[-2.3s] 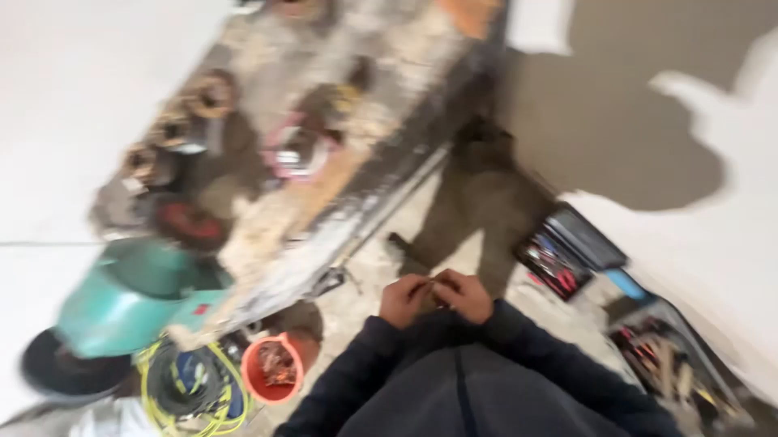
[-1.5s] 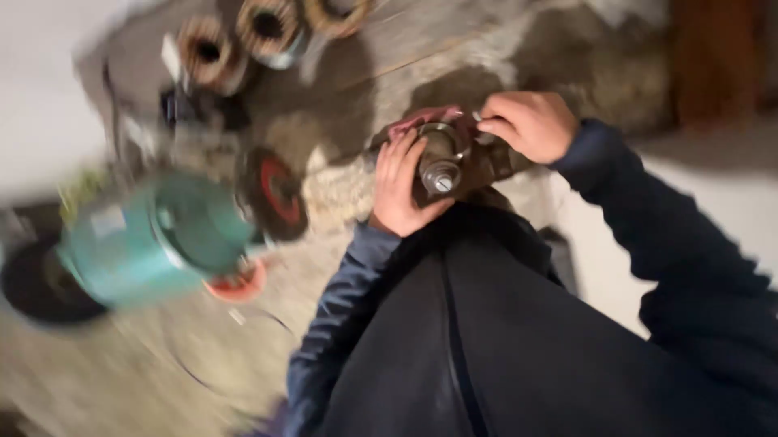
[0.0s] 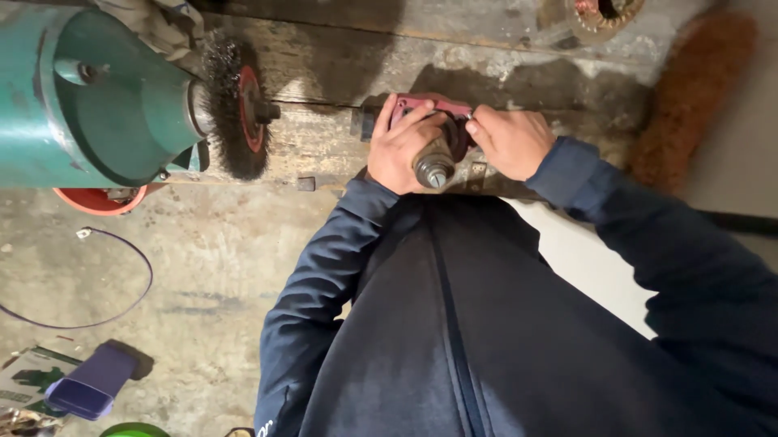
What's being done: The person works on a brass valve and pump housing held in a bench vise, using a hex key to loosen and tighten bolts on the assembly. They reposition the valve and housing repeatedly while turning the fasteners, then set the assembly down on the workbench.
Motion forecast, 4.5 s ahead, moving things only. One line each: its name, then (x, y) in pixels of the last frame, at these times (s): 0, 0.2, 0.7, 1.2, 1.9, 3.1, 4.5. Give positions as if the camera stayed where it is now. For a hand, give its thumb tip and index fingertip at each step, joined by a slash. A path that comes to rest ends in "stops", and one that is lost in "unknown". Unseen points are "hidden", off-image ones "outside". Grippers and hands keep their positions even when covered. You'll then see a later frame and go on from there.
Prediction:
red pump housing with steel rotor and brass valve: (440, 136) (437, 136) (437, 141) (437, 140) (433, 141) (423, 113) (445, 112)
silver hex key: (468, 118) (466, 116) (468, 122) (468, 120) (465, 122) hidden (467, 96)
left hand: (450, 166)/(438, 132) (447, 165)/(436, 132) (444, 159)/(439, 135) (439, 152)/(434, 133) (439, 153)/(436, 134) (442, 138)/(446, 126) (444, 130)/(434, 74)
right hand: (469, 125)/(484, 125) (468, 129)/(486, 128) (473, 129)/(484, 136) (467, 127)/(487, 152) (464, 130)/(497, 146) (472, 138)/(519, 154) (466, 111)/(485, 100)

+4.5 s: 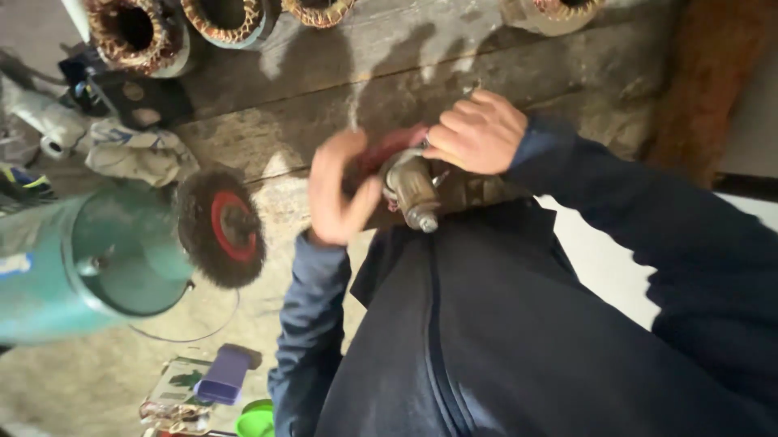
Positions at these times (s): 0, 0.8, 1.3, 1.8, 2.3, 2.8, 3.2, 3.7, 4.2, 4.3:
red pump housing with steel rotor and brass valve: (404, 172) (402, 185) (407, 188) (411, 187) (460, 190) (448, 176) (474, 201) (479, 228) stops
silver hex key: (427, 142) (391, 163) (399, 166) (435, 119) (517, 128) (525, 109) (552, 138) (493, 257) stops
left hand: (398, 206)/(374, 158) (382, 174)/(375, 172) (396, 181)/(377, 184) (404, 185)/(381, 190) (461, 170)/(429, 165) (454, 80)/(434, 60) (474, 206)/(444, 160) (480, 327)/(467, 245) (479, 325)/(467, 246) (478, 314)/(468, 248)
right hand: (430, 157)/(446, 141) (395, 175)/(403, 151) (394, 168)/(418, 145) (444, 141)/(451, 140) (503, 139)/(502, 138) (526, 118)/(510, 129) (568, 141)/(551, 129) (510, 245)/(506, 263) (498, 247)/(498, 264) (496, 249)/(500, 266)

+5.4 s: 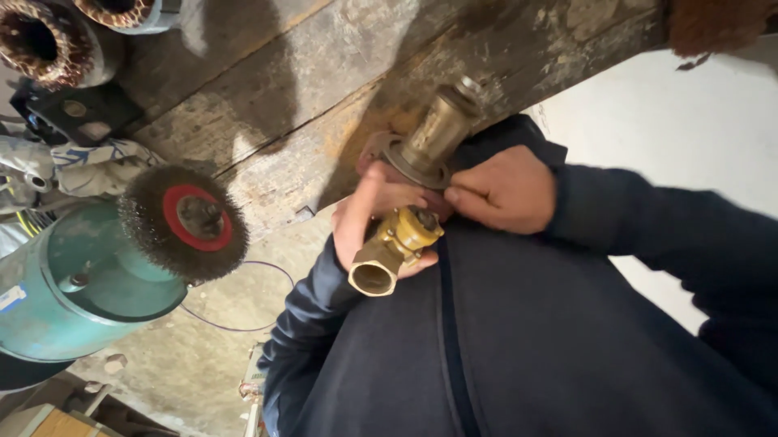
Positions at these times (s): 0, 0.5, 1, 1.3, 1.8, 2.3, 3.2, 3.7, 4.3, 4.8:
red pump housing with steel rotor and brass valve: (410, 174) (406, 158) (387, 141) (379, 137) (367, 158) (349, 134) (390, 147) (402, 160) (395, 164) (391, 165)
silver hex key: hidden hidden (448, 196) (447, 190) hidden hidden (446, 187) (460, 182) (480, 161) (464, 188)
left hand: (435, 255)/(403, 181) (432, 258)/(404, 185) (398, 211)/(392, 189) (385, 212)/(387, 191) (395, 240)/(385, 202) (356, 202)/(367, 178) (414, 240)/(387, 177) (429, 229)/(403, 160) (430, 235)/(407, 165) (420, 237)/(404, 165)
right hand: (450, 200)/(463, 204) (444, 186)/(467, 192) (446, 213)/(461, 193) (444, 210)/(460, 189) (422, 194)/(449, 196) (428, 196)/(448, 185) (485, 179)/(451, 177) (472, 166)/(455, 169) (487, 151)/(494, 140) (481, 184)/(479, 174)

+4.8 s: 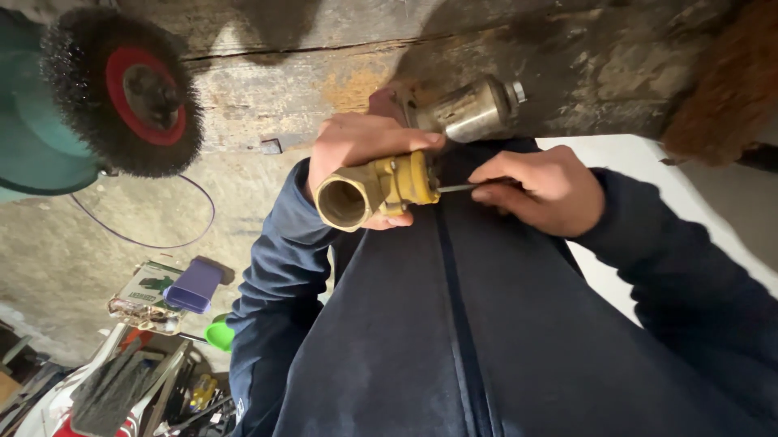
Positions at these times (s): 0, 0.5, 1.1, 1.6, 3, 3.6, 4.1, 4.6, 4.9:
red pump housing with steel rotor and brass valve: (416, 134) (411, 147) (421, 147) (412, 153) (410, 157) (405, 147) (401, 148) (400, 156) (406, 154)
silver hex key: (462, 187) (467, 193) (485, 189) (472, 195) (455, 190) (451, 186) (452, 186) (451, 188) (446, 192)
left hand: (412, 220)/(429, 139) (425, 236)/(446, 163) (420, 234)/(450, 161) (406, 235)/(436, 163) (382, 227)/(410, 149) (376, 222)/(411, 146) (376, 223)/(410, 150) (366, 225)/(394, 153) (371, 229)/(400, 153)
right hand: (480, 190)/(482, 180) (485, 196)/(481, 187) (500, 200)/(496, 214) (496, 195)/(488, 176) (491, 192)/(478, 173) (482, 175)/(483, 180) (489, 201)/(482, 189) (480, 187)/(487, 165) (472, 179)/(480, 185)

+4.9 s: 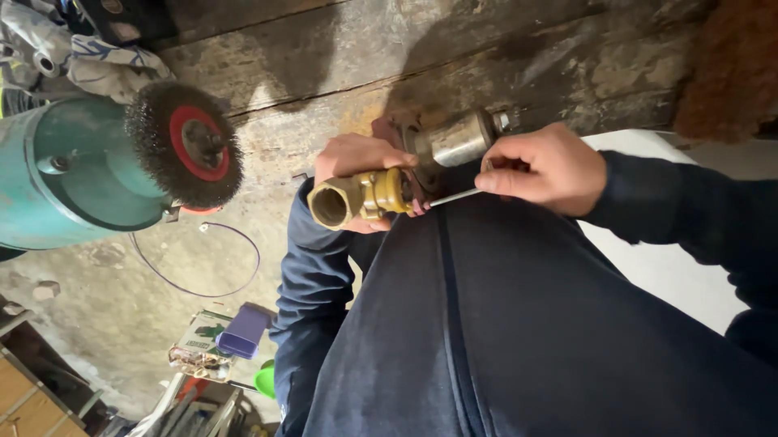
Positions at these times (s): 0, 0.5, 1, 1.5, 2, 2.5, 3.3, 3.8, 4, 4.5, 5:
red pump housing with steel rotor and brass valve: (413, 158) (409, 163) (413, 162) (417, 161) (425, 155) (398, 160) (418, 157) (419, 156) (421, 160) (425, 173) (435, 181)
silver hex key: (459, 195) (469, 192) hidden hidden hidden (480, 179) (473, 176) (468, 185) (468, 189) (465, 205) (486, 194)
left hand: (389, 227)/(408, 158) (397, 229)/(415, 159) (391, 229)/(410, 158) (391, 235)/(409, 165) (366, 247)/(411, 145) (366, 219)/(384, 130) (399, 227)/(417, 141) (396, 229)/(412, 144) (401, 232)/(417, 148) (411, 237)/(441, 152) (432, 243)/(464, 158)
right hand: (482, 179)/(492, 187) (492, 199)/(499, 206) (496, 179)/(502, 166) (534, 156)/(547, 146) (512, 121)/(497, 109) (517, 160)/(501, 168) (501, 153)/(495, 162) (491, 171)/(492, 167) (492, 175)/(494, 174) (488, 204)/(485, 194) (513, 176)/(514, 187)

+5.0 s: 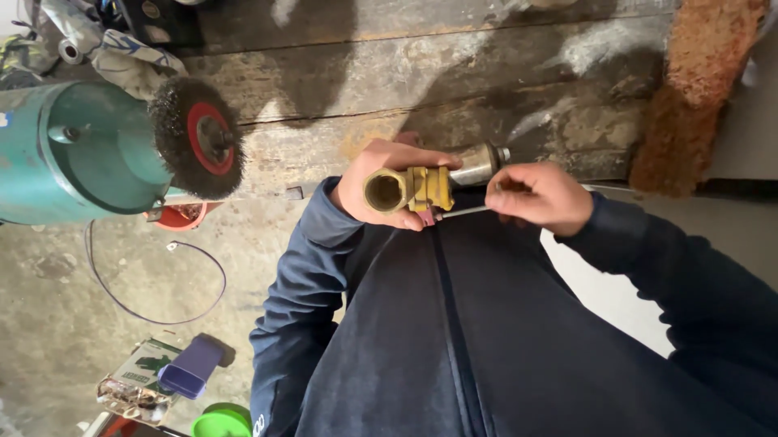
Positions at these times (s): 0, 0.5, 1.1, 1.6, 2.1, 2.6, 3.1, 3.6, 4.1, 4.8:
red pump housing with steel rotor and brass valve: (429, 176) (427, 174) (420, 169) (421, 169) (423, 167) (424, 166) (416, 171) (418, 169) (415, 169) (406, 173)
left hand: (422, 232)/(456, 161) (422, 232)/(451, 158) (414, 223)/(443, 150) (417, 230)/(447, 154) (413, 226)/(445, 154) (412, 229)/(442, 156) (410, 235)/(438, 160) (411, 237)/(441, 162) (406, 234)/(434, 162) (397, 230)/(424, 158)
right hand: (494, 196)/(493, 208) (496, 218)/(488, 216) (493, 186)/(494, 198) (494, 207)/(486, 215) (496, 190)/(502, 190) (490, 232)/(492, 196) (488, 209)/(484, 184) (494, 220)/(499, 196) (467, 219)/(467, 205) (462, 179)/(470, 162)

